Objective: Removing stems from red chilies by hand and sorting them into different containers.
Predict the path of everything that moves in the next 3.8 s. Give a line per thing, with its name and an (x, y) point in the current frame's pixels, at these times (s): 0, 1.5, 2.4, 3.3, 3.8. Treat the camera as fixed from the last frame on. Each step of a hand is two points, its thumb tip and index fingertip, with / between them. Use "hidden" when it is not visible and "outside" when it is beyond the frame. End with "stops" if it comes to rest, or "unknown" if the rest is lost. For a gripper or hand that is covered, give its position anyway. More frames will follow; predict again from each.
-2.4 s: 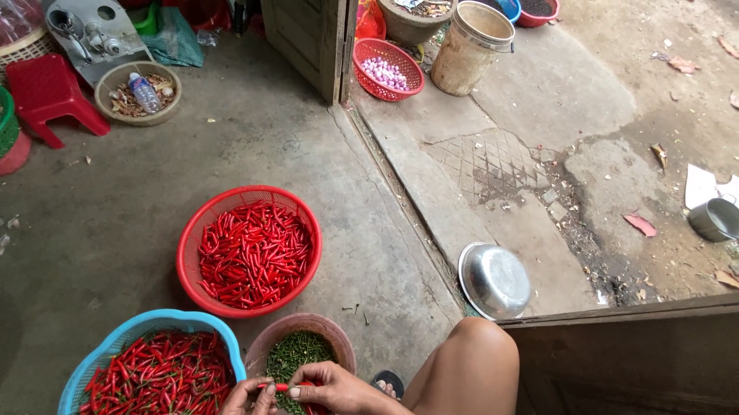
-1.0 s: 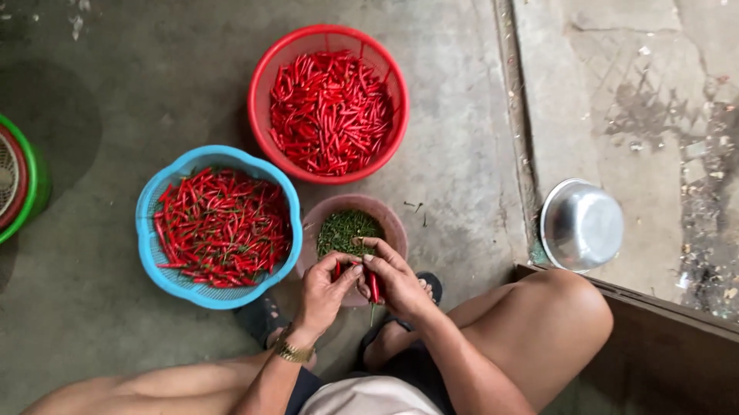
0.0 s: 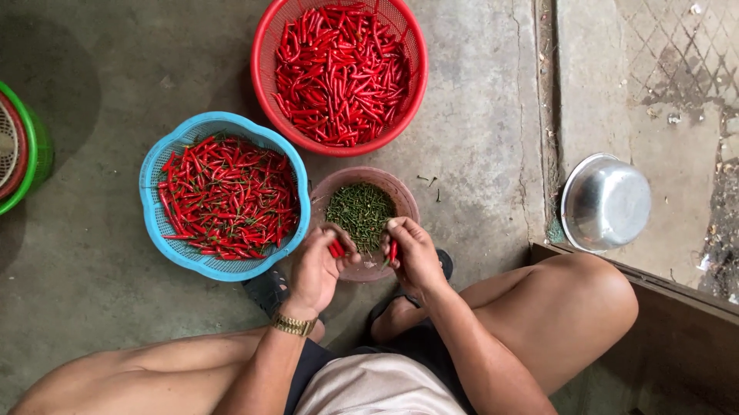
left hand: (337, 233)/(340, 234) (345, 227)/(347, 228) (357, 243)/(359, 240) (344, 227)/(346, 228) (344, 224)/(338, 232)
right hand: (391, 222)/(389, 228) (373, 240)/(371, 247) (398, 218)/(393, 212) (369, 238)/(368, 244) (364, 246)/(363, 250)

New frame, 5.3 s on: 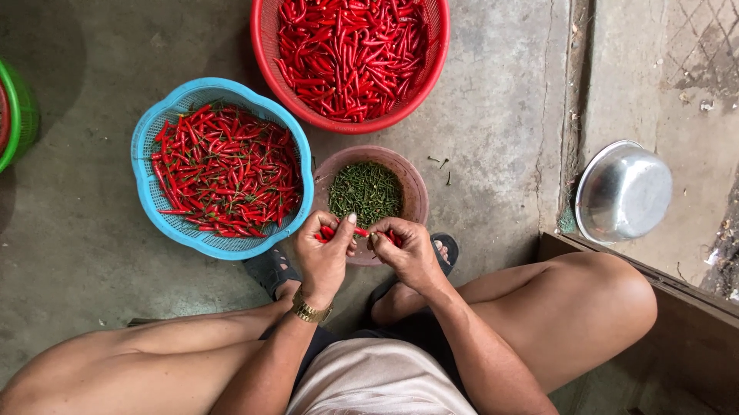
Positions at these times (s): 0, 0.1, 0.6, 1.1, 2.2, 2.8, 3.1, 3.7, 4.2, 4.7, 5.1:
handful of red chilies: (393, 237) (394, 236) (391, 242) hidden (377, 236) (377, 249) (373, 237) (376, 255) (383, 240) (380, 244) (375, 252)
small bunch of red chilies: (328, 233) (327, 231) (335, 151) hidden hidden hidden hidden hidden hidden hidden hidden
few red chilies: hidden hidden hidden hidden (364, 214) (341, 232) (312, 227) (345, 249) (348, 233) (319, 231) (341, 243)
left hand: (353, 217)/(343, 233) (349, 214)/(340, 229) (337, 134)/(332, 125) (414, 237)/(409, 227) (356, 240)/(349, 226) (334, 225)/(341, 227) (324, 227)/(326, 228) (366, 240)/(363, 236) (342, 222)/(344, 226) (312, 207)/(321, 224) (366, 241)/(361, 240)
right hand: (372, 239)/(367, 241) (372, 238)/(367, 240) (387, 218)/(383, 224) (391, 230)/(384, 225) (371, 226)/(364, 211) (358, 247)/(354, 248) (380, 215)/(372, 210) (376, 224)/(372, 222) (357, 237)/(357, 240) (375, 220)/(370, 224) (380, 220)/(361, 213)

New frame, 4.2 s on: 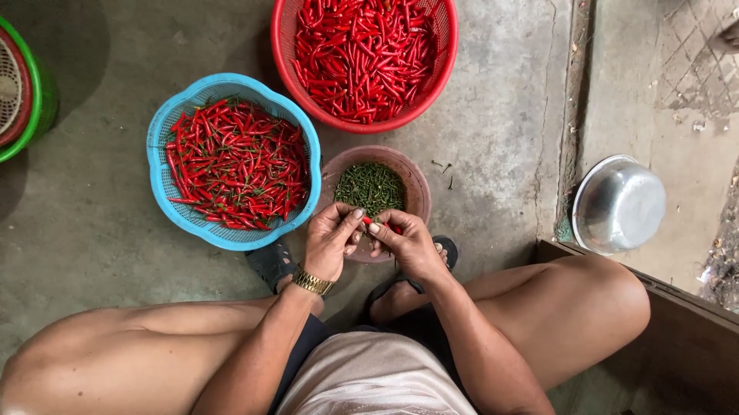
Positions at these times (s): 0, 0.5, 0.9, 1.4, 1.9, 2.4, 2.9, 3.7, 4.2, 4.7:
handful of red chilies: (396, 229) (394, 232) (388, 241) (387, 238) (402, 227) (397, 233) (399, 228) (384, 234) (379, 226) (388, 228)
few red chilies: (363, 221) (335, 218) (356, 231) (358, 224) (363, 210) (355, 214) (351, 136) hidden hidden hidden
left hand: (358, 210)/(359, 215) (329, 195)/(337, 212) (380, 230)/(375, 229) (375, 222)/(375, 216) (372, 209)/(374, 215) (368, 210)/(370, 216) (353, 121)/(343, 115) (379, 239)/(376, 230) (374, 222)/(373, 216) (372, 220)/(374, 216)
right hand: (372, 225)/(371, 228) (391, 209)/(385, 212) (394, 210)/(376, 202) (390, 213)/(375, 203) (378, 219)/(377, 216) (375, 226)/(378, 229) (405, 199)/(391, 203) (394, 214)/(380, 203) (378, 224)/(374, 223) (381, 225)/(379, 231)

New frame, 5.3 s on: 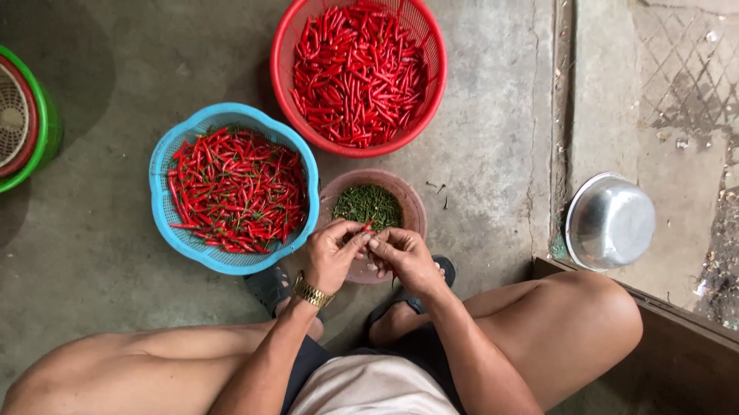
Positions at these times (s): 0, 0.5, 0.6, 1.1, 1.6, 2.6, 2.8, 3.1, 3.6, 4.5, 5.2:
handful of red chilies: (383, 244) (392, 247) (395, 248) (380, 233) (370, 232) hidden hidden hidden hidden hidden hidden
handful of red chilies: hidden hidden hidden hidden hidden hidden hidden hidden hidden (267, 199) (283, 211)
left hand: (368, 233)/(366, 230) (351, 189)/(347, 182) (367, 166)/(344, 141) (385, 244)/(383, 235) (362, 227)/(358, 224) (172, 275)/(133, 220) (122, 289)/(70, 231) (123, 311)/(77, 249) (168, 322)/(129, 251) (157, 316)/(124, 250) (191, 309)/(165, 252)
right hand: (372, 241)/(373, 249) (387, 227)/(387, 228) (398, 220)/(391, 218) (415, 217)/(393, 209) (379, 235)/(377, 241) (281, 244)/(269, 230) (278, 226)/(275, 221) (260, 206)/(253, 191) (248, 207)/(235, 191) (261, 200)/(264, 195) (277, 200)/(275, 200)

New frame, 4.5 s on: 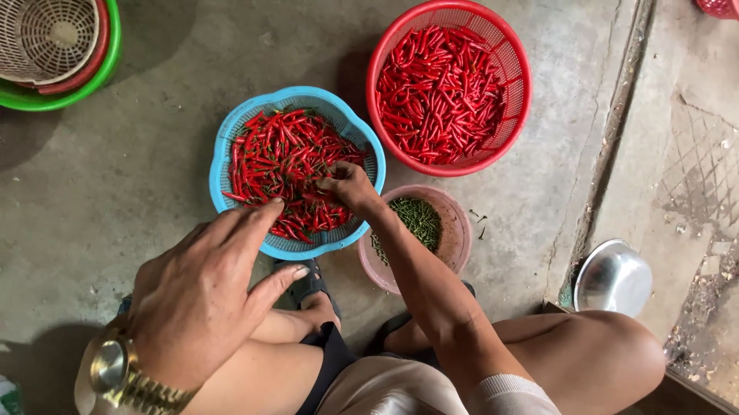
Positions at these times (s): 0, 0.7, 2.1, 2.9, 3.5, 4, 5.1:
handful of red chilies: (327, 182) (342, 198) (440, 271) stops
small bunch of red chilies: hidden hidden hidden (400, 253) (382, 242) hidden (381, 237)
left hand: (292, 275)/(274, 202) (306, 275)/(294, 213) (425, 260)/(423, 256) (424, 249)/(423, 249) (408, 237)/(405, 240) (406, 241)/(400, 245) (406, 237)/(403, 235)
right hand: (322, 182)/(324, 178) (341, 186)/(336, 186) (432, 260)/(429, 263) (419, 262)/(419, 260) (428, 261)/(426, 259) stops

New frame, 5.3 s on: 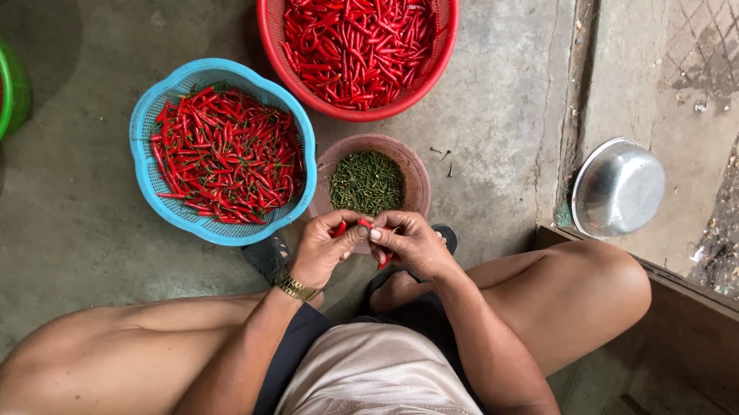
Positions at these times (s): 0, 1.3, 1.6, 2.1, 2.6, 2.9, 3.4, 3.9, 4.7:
handful of red chilies: (386, 243) (386, 229) (382, 227) (393, 230) (388, 231) (380, 228) (382, 240) (383, 240) (376, 219)
small bunch of red chilies: (339, 229) (331, 224) (327, 222) (342, 244) (332, 228) (329, 225) (337, 229) (338, 227) (328, 219)
left hand: (364, 226)/(363, 219) (354, 219)/(352, 220) (355, 218)/(351, 220) (352, 221)/(357, 223) (359, 228)/(357, 223) (355, 221)/(353, 215) (368, 227)/(363, 213) (365, 222)/(364, 214) (357, 216)/(355, 206)
right hand: (374, 227)/(368, 233) (371, 225)/(371, 226) (378, 218)/(373, 219) (405, 196)/(393, 194) (392, 201)/(378, 205) (378, 214)/(372, 217) (377, 212)/(374, 223) (384, 207)/(368, 193) (379, 210)/(375, 218)

